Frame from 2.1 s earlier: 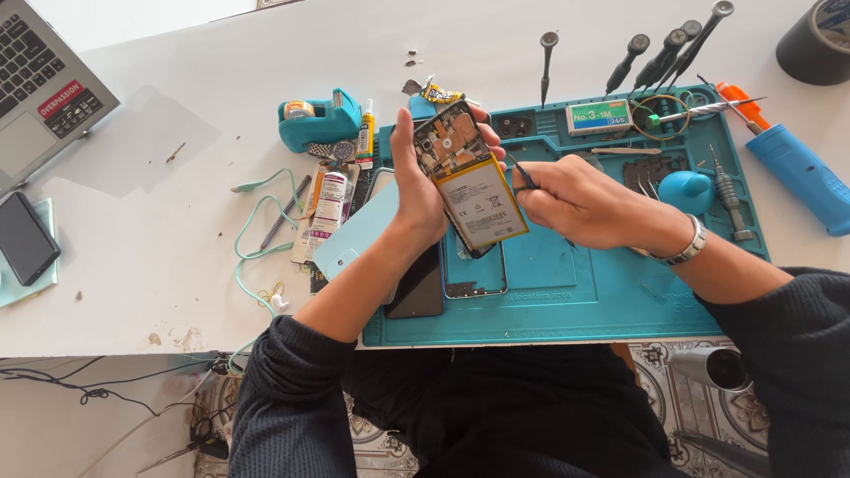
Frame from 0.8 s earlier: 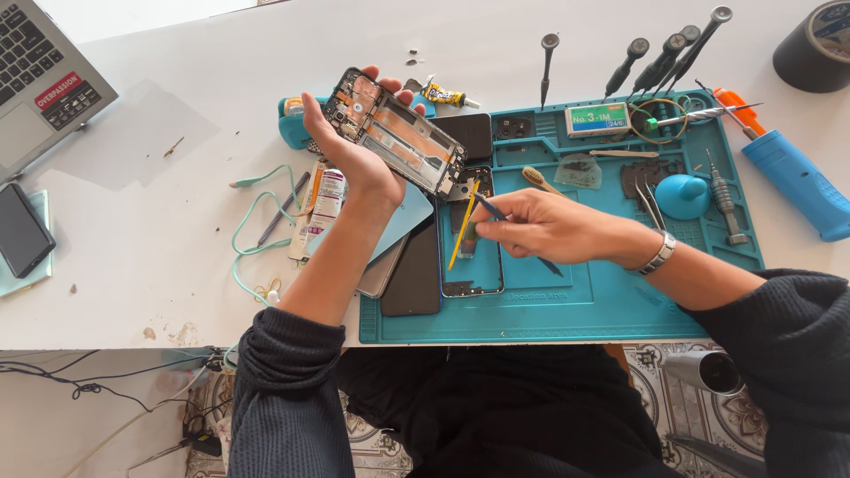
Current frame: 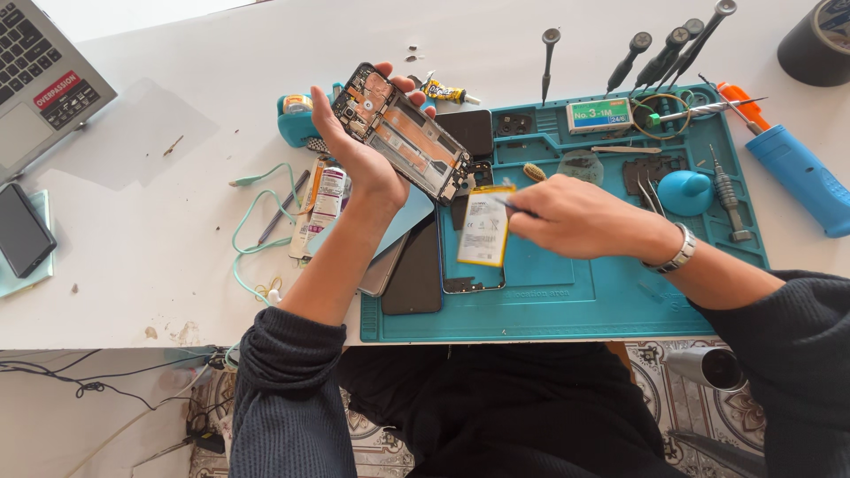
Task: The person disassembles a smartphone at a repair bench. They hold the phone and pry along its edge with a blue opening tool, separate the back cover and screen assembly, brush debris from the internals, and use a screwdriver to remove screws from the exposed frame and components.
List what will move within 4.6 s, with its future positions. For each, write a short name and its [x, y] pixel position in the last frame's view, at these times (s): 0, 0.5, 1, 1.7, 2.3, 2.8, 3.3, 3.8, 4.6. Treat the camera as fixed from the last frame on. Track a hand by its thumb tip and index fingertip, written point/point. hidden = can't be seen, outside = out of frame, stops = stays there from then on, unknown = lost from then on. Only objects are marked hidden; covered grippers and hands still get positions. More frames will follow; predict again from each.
opened smartphone chassis: [401, 133] [401, 132] [404, 133] [443, 149] [485, 173] stops
white battery with yellow edges: [485, 227] [480, 232] [485, 235] [471, 250] stops
blue pry tool: [523, 210] [523, 227] [518, 212] [563, 141] [574, 166] [611, 155] [654, 141] [619, 153] [619, 153]
gray precision screwdriver: [728, 197] [728, 197] [728, 197] [728, 197] [728, 197] [728, 197] [728, 197] [728, 197] [659, 147]
left hand: [312, 90]/[385, 68] [311, 90]/[384, 67] [313, 90]/[386, 69] [352, 97]/[436, 83] [471, 153]/[490, 112] [497, 163]/[488, 119] stops
right hand: [517, 216]/[525, 225] [509, 210]/[522, 230] [521, 223]/[549, 230] [553, 136]/[552, 142] [561, 154]/[574, 173] [582, 157]/[614, 165] [623, 145]/[667, 148] [698, 154]/[728, 133] [666, 79]/[660, 88]

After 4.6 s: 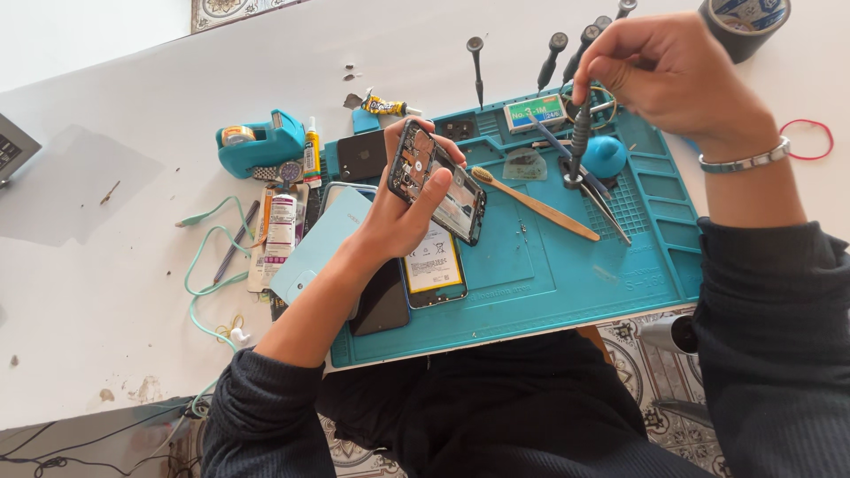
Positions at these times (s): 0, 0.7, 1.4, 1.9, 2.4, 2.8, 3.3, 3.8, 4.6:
gray precision screwdriver: [580, 135] [536, 177] [522, 204] [524, 200] [534, 203] [549, 219] [544, 228] [544, 242] [553, 207]
right hand: [588, 70]/[585, 79] [544, 159]/[535, 150] [532, 191]/[522, 182] [531, 230]/[526, 205] [549, 225]/[550, 207] [556, 232]/[567, 215] [558, 251]/[564, 226] [560, 264]/[565, 237] [568, 223]/[573, 205]

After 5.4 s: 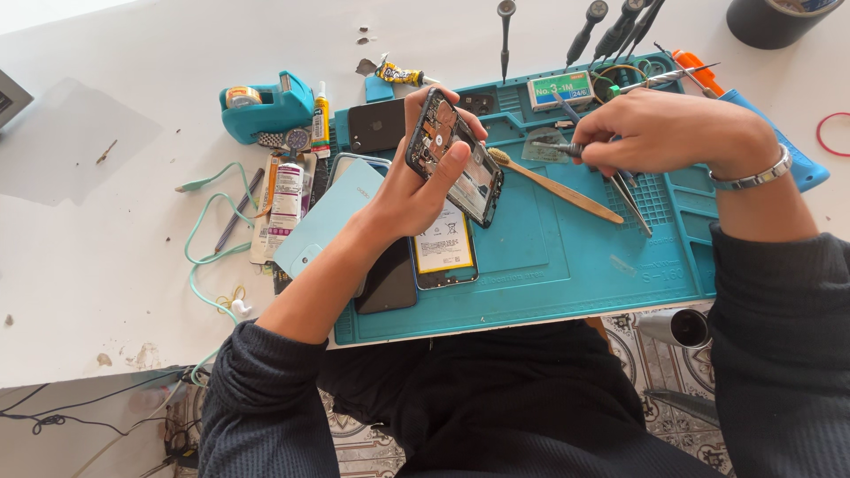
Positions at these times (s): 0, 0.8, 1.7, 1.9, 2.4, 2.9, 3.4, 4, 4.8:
gray precision screwdriver: [579, 151] [583, 165] [583, 178] [585, 181] [585, 176] [582, 173] [572, 170] [565, 168] [648, 141]
right hand: [583, 156]/[587, 160] [582, 175]/[593, 153] [586, 189]/[591, 154] [592, 187]/[591, 160] [592, 177]/[579, 160] [585, 171]/[610, 170] [579, 175]/[593, 160] [577, 153]/[579, 152] [627, 102]/[636, 94]

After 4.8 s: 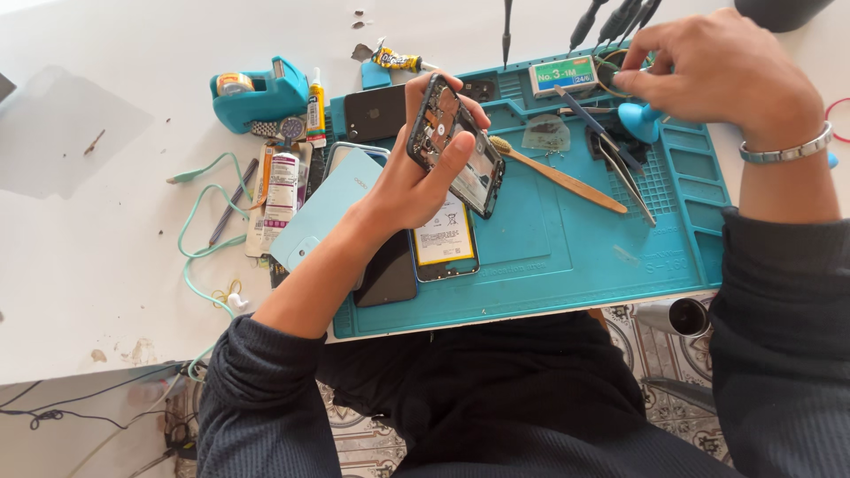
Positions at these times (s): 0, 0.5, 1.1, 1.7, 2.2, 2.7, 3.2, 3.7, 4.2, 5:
opened smartphone chassis: [457, 146] [455, 145] [455, 144] [454, 138] [450, 139] [453, 143] [454, 147] [440, 128] [405, 111] [418, 114]
blue pry tool: [599, 130] [599, 130] [599, 130] [599, 130] [599, 130] [599, 130] [599, 130] [597, 47] [534, 126] [542, 141]
gray precision screwdriver: [647, 104] [686, 102] [669, 98] stops
wooden toothbrush: [560, 178] [560, 178] [560, 178] [561, 166] [661, 103] [669, 96] [663, 79] stops
left hand: [467, 139]/[456, 90] [467, 138]/[454, 92] [459, 128]/[453, 85] [451, 118]/[456, 80] [434, 103]/[457, 83] [442, 101]/[471, 82] [446, 108]/[468, 89] [418, 82]/[428, 60] [360, 67]/[377, 46] [389, 71]/[404, 55]
right hand: [625, 80]/[635, 72] [652, 74]/[663, 74] [615, 82]/[634, 68] [560, 175]/[570, 166] [648, 97]/[672, 79] [651, 88]/[679, 70] [597, 94]/[623, 71] [592, 56]/[610, 53] [524, 135]/[509, 123] [527, 149]/[517, 138]

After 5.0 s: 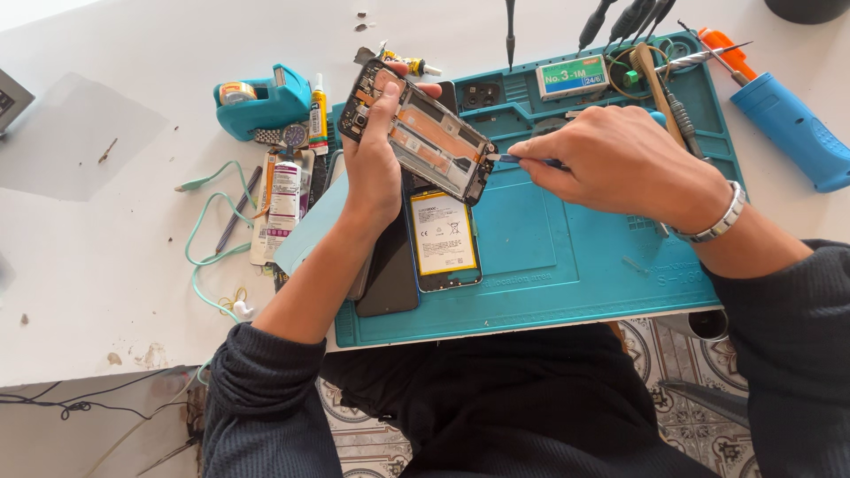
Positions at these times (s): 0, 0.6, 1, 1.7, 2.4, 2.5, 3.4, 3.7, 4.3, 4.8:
opened smartphone chassis: [418, 131] [430, 140] [432, 142] [425, 141] [409, 133] [409, 134] [420, 141] [423, 148] [421, 147] [432, 148]
blue pry tool: [545, 161] [548, 172] [550, 174] [543, 172] [542, 161] [542, 160] [540, 147] [532, 161] [525, 182] [519, 163]
small black and silver speaker module: [474, 191] [477, 203] [479, 204] [475, 202] [467, 193] [467, 193] [466, 208] [464, 218] [464, 212] [477, 213]
left hand: [388, 89]/[404, 71] [409, 97]/[426, 81] [412, 100]/[431, 82] [400, 96]/[418, 83] [350, 86]/[384, 69] [350, 86]/[385, 69] [343, 83]/[398, 74] [340, 84]/[406, 80] [342, 82]/[405, 80] [422, 102]/[436, 87]
right hand: [529, 168]/[520, 155] [531, 179]/[525, 167] [532, 178]/[527, 168] [530, 178]/[519, 164] [527, 170]/[509, 153] [527, 171]/[509, 154] [520, 182]/[521, 146] [510, 193]/[512, 157] [507, 201]/[489, 176] [508, 181]/[514, 165]

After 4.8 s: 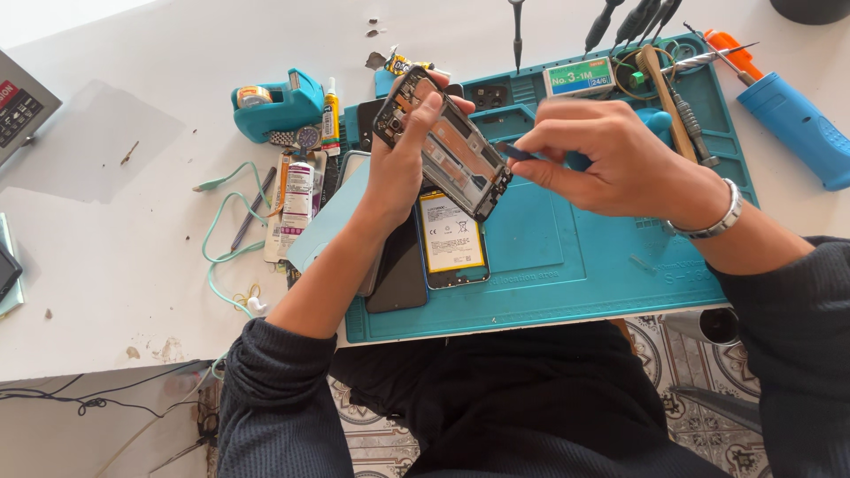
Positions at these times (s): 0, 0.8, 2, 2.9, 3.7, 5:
blue pry tool: [529, 157] [539, 158] [557, 199] [552, 169] [539, 156] [535, 205]
small black and silver speaker module: [486, 207] [491, 209] [488, 210] [494, 209] [507, 213] [503, 220]
left hand: [433, 97]/[447, 83] [448, 106]/[453, 89] [444, 105]/[452, 89] [452, 112]/[454, 93] [461, 118]/[457, 93] [436, 104]/[437, 88]
right hand: [517, 175]/[524, 159] [531, 168]/[528, 163] [533, 219]/[527, 213] [513, 204]/[509, 182] [506, 178]/[516, 174] [519, 239]/[508, 204]

